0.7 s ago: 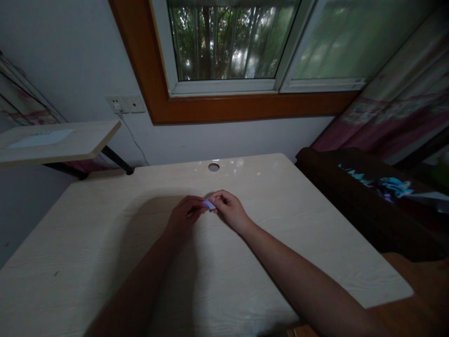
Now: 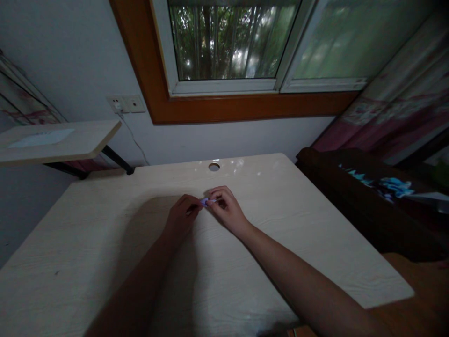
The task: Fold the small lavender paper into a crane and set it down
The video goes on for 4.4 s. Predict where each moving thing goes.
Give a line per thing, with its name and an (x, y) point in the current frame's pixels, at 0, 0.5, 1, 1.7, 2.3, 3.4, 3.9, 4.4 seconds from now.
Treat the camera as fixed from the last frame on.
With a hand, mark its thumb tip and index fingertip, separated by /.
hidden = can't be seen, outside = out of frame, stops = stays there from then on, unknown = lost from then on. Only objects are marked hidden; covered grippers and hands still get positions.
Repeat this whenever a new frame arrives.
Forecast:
right hand: (209, 203)/(211, 201) (207, 207)/(205, 207) (207, 206)/(205, 208) (207, 207)/(207, 208) (206, 210)/(206, 210) (210, 204)/(210, 205) (204, 211)/(203, 207) (209, 206)/(209, 206)

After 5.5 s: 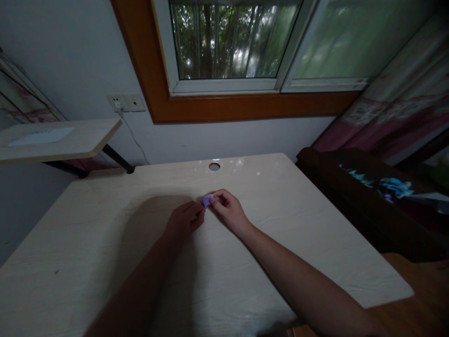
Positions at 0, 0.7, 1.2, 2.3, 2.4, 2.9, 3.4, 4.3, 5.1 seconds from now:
left hand: (202, 212)/(203, 216) (202, 213)/(203, 215) (201, 209)/(202, 210) (197, 210)/(200, 200) (197, 209)/(200, 201) (199, 209)/(201, 202) (200, 210)/(202, 205) (198, 206)/(198, 202) (203, 212)/(203, 205)
right hand: (210, 200)/(212, 200) (215, 198)/(216, 197) (214, 201)/(213, 199) (209, 208)/(206, 203) (209, 208)/(207, 202) (210, 208)/(206, 204) (210, 209)/(205, 205) (208, 208)/(206, 205) (207, 207)/(206, 203)

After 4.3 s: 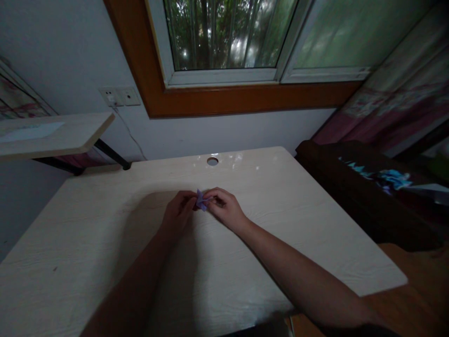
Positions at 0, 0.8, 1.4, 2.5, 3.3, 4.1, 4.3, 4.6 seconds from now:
left hand: (195, 200)/(196, 197) (201, 207)/(200, 199) (204, 208)/(203, 199) (197, 200)/(196, 197) (195, 201)/(199, 197) stops

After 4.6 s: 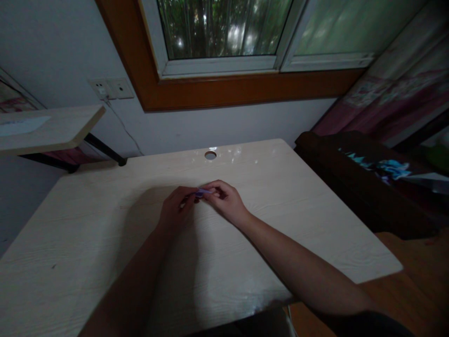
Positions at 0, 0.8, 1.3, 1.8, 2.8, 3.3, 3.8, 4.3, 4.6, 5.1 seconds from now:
right hand: (205, 195)/(205, 190) (207, 193)/(205, 189) (205, 195)/(205, 188) (205, 197)/(203, 192) (207, 198)/(201, 196) (204, 203)/(201, 198) stops

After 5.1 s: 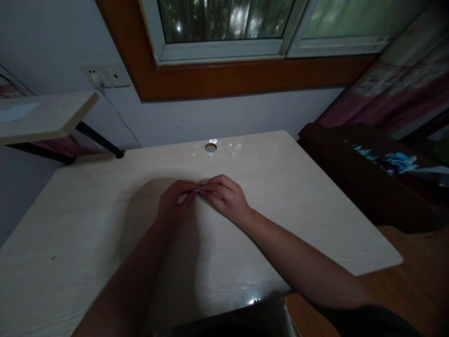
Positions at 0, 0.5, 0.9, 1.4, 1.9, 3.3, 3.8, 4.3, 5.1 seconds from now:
right hand: (205, 195)/(201, 191) (205, 195)/(202, 191) (203, 196)/(201, 193) (202, 194)/(202, 190) (204, 192)/(204, 183) (206, 188)/(204, 184) (206, 187)/(206, 182) (205, 188)/(204, 186) (206, 187)/(207, 182)

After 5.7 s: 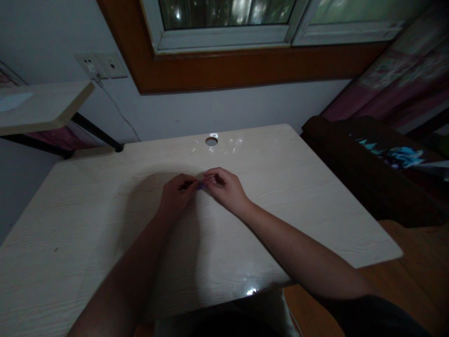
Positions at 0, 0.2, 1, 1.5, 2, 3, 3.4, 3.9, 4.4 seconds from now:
left hand: (197, 184)/(197, 184) (197, 183)/(196, 183) (199, 184)/(198, 182) (198, 184)/(197, 182) (198, 191)/(206, 187) (199, 187)/(195, 185) (197, 187)/(194, 186) (202, 193)/(200, 190) (200, 193)/(197, 190)
right hand: (205, 183)/(204, 177) (206, 181)/(206, 177) (212, 174)/(211, 173) (208, 180)/(209, 174) (210, 180)/(210, 174) (209, 184)/(208, 179) (210, 184)/(208, 179) (208, 189)/(209, 189) (207, 187)/(210, 186)

